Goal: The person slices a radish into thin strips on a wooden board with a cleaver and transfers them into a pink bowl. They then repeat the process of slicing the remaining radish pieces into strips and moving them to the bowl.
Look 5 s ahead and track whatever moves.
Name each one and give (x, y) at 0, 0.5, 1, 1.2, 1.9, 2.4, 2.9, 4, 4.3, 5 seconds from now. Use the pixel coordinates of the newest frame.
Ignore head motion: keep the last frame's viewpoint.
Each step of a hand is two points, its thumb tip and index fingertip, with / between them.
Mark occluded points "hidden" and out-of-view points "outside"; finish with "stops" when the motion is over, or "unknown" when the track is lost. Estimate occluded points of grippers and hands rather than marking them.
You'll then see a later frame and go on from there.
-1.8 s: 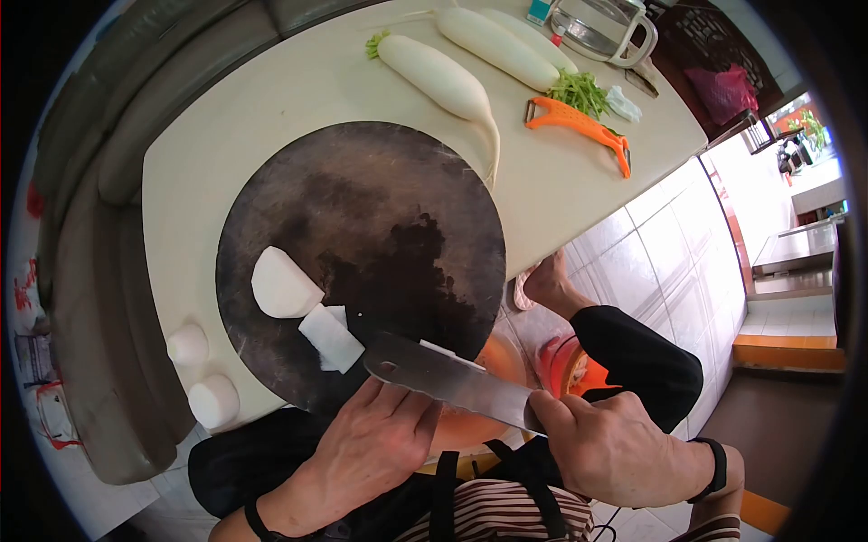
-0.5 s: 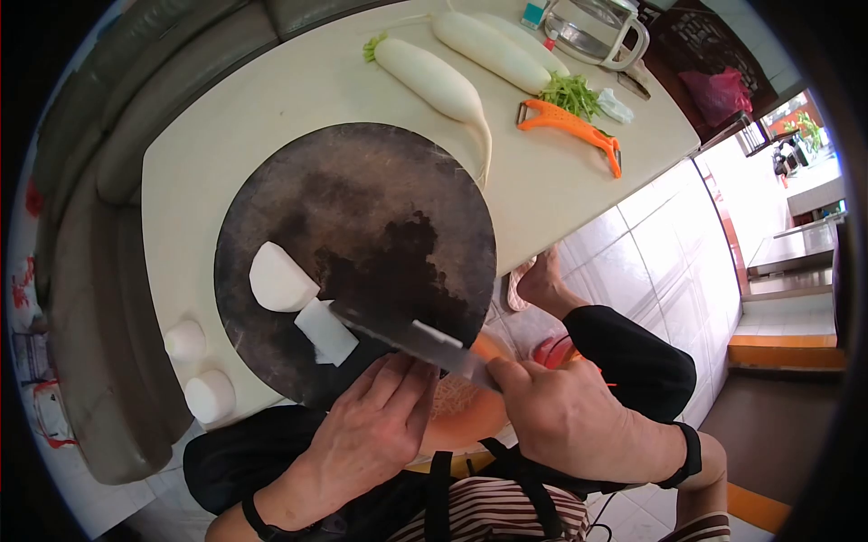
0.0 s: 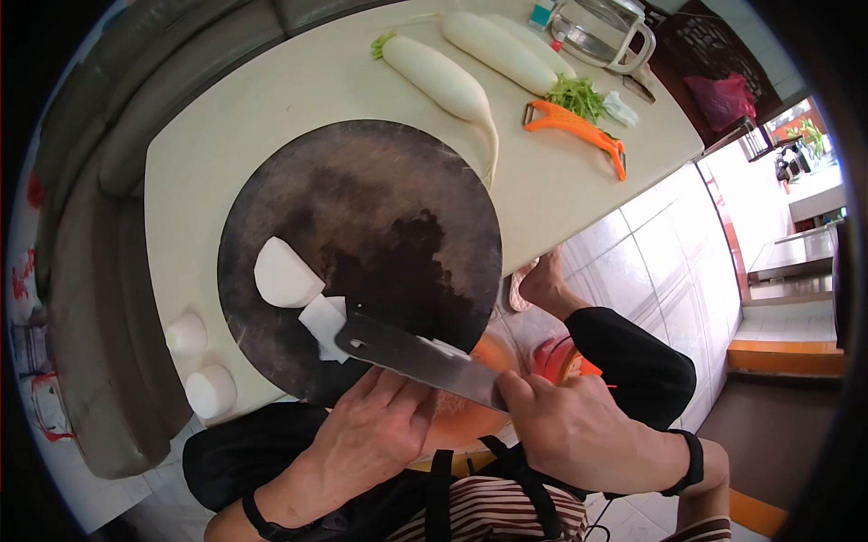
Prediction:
steel cleaver with black handle: (441, 367) (449, 374) (431, 347) (438, 375) (443, 363) (442, 376) (434, 367) (436, 379) (426, 364) (439, 383)
left hand: (414, 420)/(429, 382) (413, 424)/(425, 385) (414, 416)/(426, 373) (410, 422)/(423, 383) (411, 418)/(426, 377) (410, 423)/(421, 390) (409, 423)/(424, 381) (409, 426)/(417, 398) (413, 422)/(422, 386) (408, 431)/(418, 397)
right hand: (527, 422)/(519, 392) (535, 429)/(533, 405) (520, 413)/(512, 374) (528, 435)/(520, 405) (519, 427)/(517, 403) (530, 434)/(527, 410) (524, 433)/(522, 406) (525, 437)/(522, 416) (513, 424)/(498, 398) (527, 443)/(524, 422)

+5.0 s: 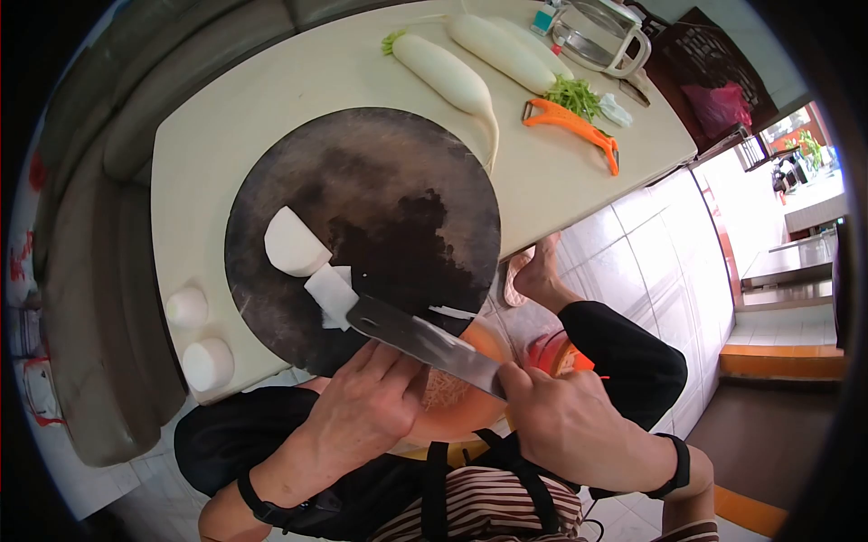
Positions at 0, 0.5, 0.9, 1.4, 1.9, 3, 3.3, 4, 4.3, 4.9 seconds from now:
steel cleaver with black handle: (439, 350) (447, 353) (426, 339) (442, 355) (437, 353) (443, 359) (421, 350) (437, 365) (418, 337) (492, 320)
left hand: (407, 400)/(418, 366) (404, 398)/(416, 363) (405, 398)/(417, 363) (402, 400)/(411, 371) (401, 399)/(415, 362) (398, 400)/(410, 372) (398, 403)/(407, 378) (397, 398)/(419, 352) (410, 387)/(418, 365) (411, 367)/(403, 333)
right hand: (526, 412)/(523, 389) (534, 417)/(530, 394) (515, 406)/(510, 380) (532, 413)/(530, 390) (524, 419)/(521, 394) (534, 419)/(529, 398) (510, 411)/(500, 383) (504, 430)/(506, 409) (489, 405)/(487, 374) (536, 395)/(528, 401)

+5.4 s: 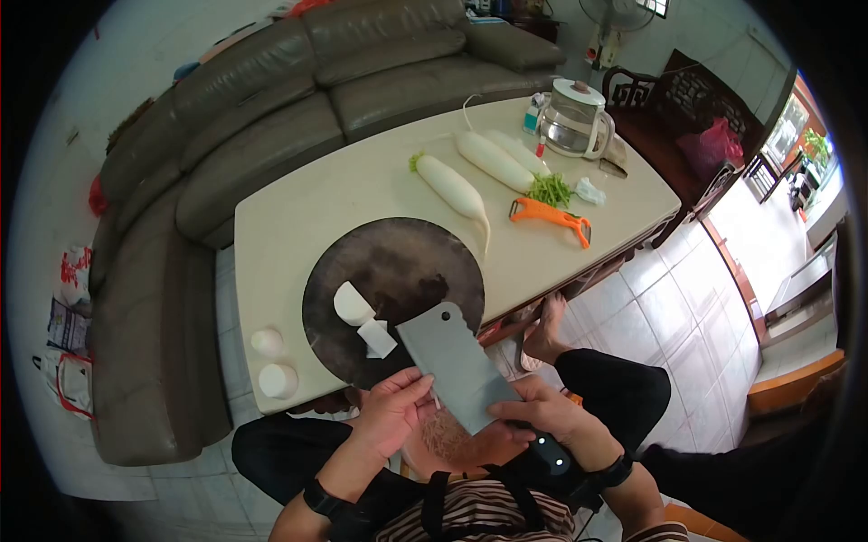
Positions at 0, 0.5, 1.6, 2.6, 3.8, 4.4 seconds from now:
steel cleaver with black handle: (461, 373) (580, 293) (581, 288) (586, 292) (595, 294) (594, 294)
left hand: (422, 377)/(435, 366) (458, 421)/(473, 404) (472, 423)/(481, 417) (434, 360)/(458, 343) (478, 415)/(491, 403) (461, 400)/(468, 388)
right hand: (492, 410)/(485, 415) (596, 319)/(593, 324) (595, 313)/(591, 320) (597, 315)/(594, 323) (607, 318)/(603, 326) (604, 316)/(600, 324)

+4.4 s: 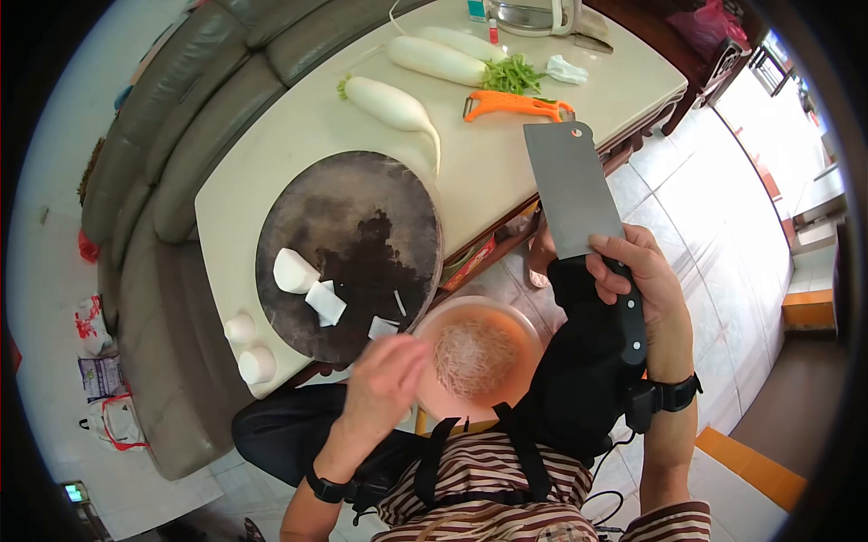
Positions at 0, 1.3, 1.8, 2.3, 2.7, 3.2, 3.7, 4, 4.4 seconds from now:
steel cleaver with black handle: (578, 203) (580, 203) (586, 208) (585, 213) (565, 250) (423, 359) (421, 366) (422, 366) (391, 344)
left hand: (422, 364)/(427, 349) (399, 305)/(401, 288) (419, 332)/(424, 318) (455, 388)/(467, 376) (390, 391)/(403, 367) (375, 374)/(381, 350) (371, 373)/(374, 356) stops
right hand: (597, 234)/(593, 246) (602, 235)/(596, 246) (606, 237)/(602, 249) (605, 240)/(598, 251) (593, 304)/(588, 315) (484, 407)/(466, 369) (480, 411)/(467, 374) (482, 411)/(467, 371) (451, 388)/(438, 350)

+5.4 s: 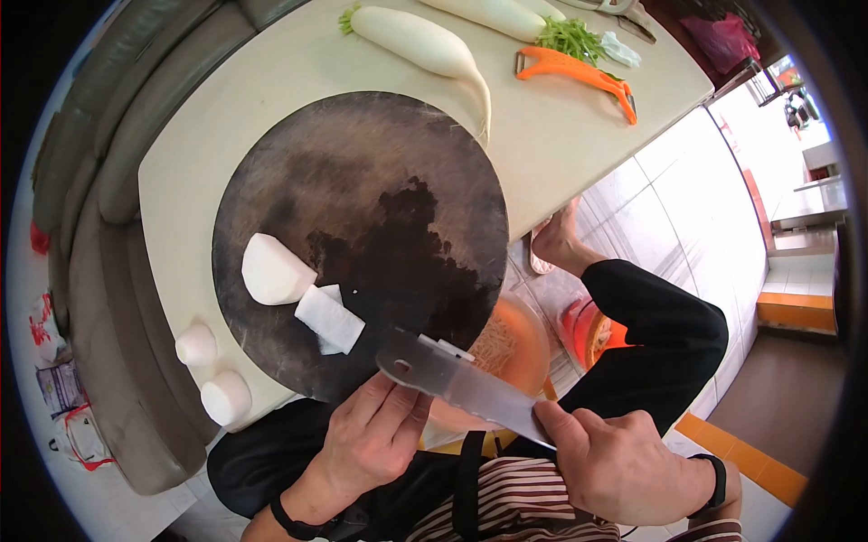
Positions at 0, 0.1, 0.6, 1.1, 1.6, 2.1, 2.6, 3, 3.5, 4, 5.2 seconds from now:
steel cleaver with black handle: (475, 389) (479, 387) (481, 411) (466, 397) (435, 398) (471, 412) (429, 401) (476, 377) (476, 408) (477, 409) (472, 384)
left hand: (413, 412)/(416, 396) (416, 410)/(416, 392) (404, 422)/(408, 406) (409, 419)/(415, 401) (402, 429)/(409, 413) (407, 420)/(408, 407) (401, 423)/(404, 411) (412, 406)/(417, 379) (409, 409)/(412, 387) stops
right hand: (560, 450)/(544, 409) (562, 449)/(547, 405) (572, 461)/(553, 417) (555, 453)/(534, 414) (538, 451)/(516, 406) (559, 462)/(542, 420) (537, 454)/(517, 409) (559, 446)/(542, 398) (565, 460)/(544, 420) (567, 461)/(550, 417) (561, 444)/(543, 403)

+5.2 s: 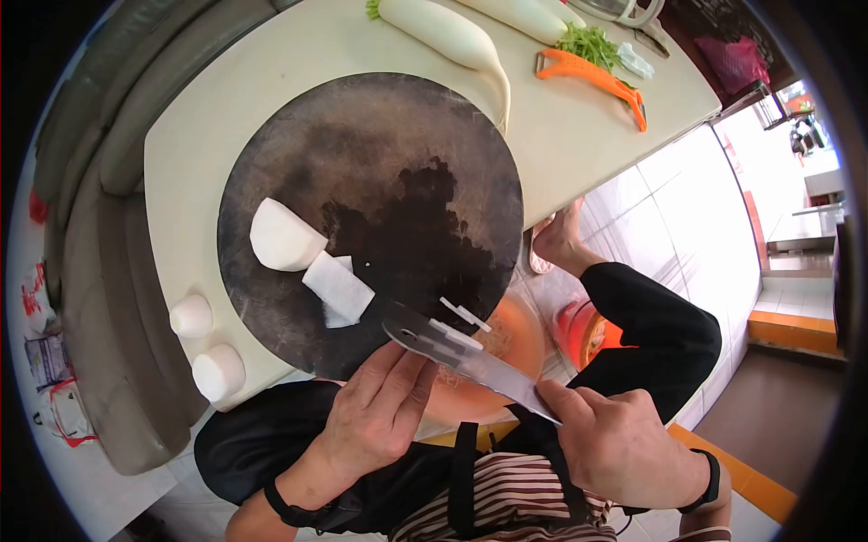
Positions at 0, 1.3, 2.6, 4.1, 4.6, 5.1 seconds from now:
steel cleaver with black handle: (480, 366) (495, 386) (510, 390) (693, 293) stops
bunch of thin radish strips: (465, 316) (465, 316) hidden (476, 347) hidden hidden
left hand: (414, 394)/(418, 370) (411, 400)/(420, 368) (413, 382)/(449, 352) (464, 389)/(489, 359) (472, 417)/(500, 390) (465, 410)/(488, 389)
right hand: (566, 430)/(551, 387) (585, 442)/(567, 403) (564, 447)/(561, 463) (709, 347)/(693, 362) stops

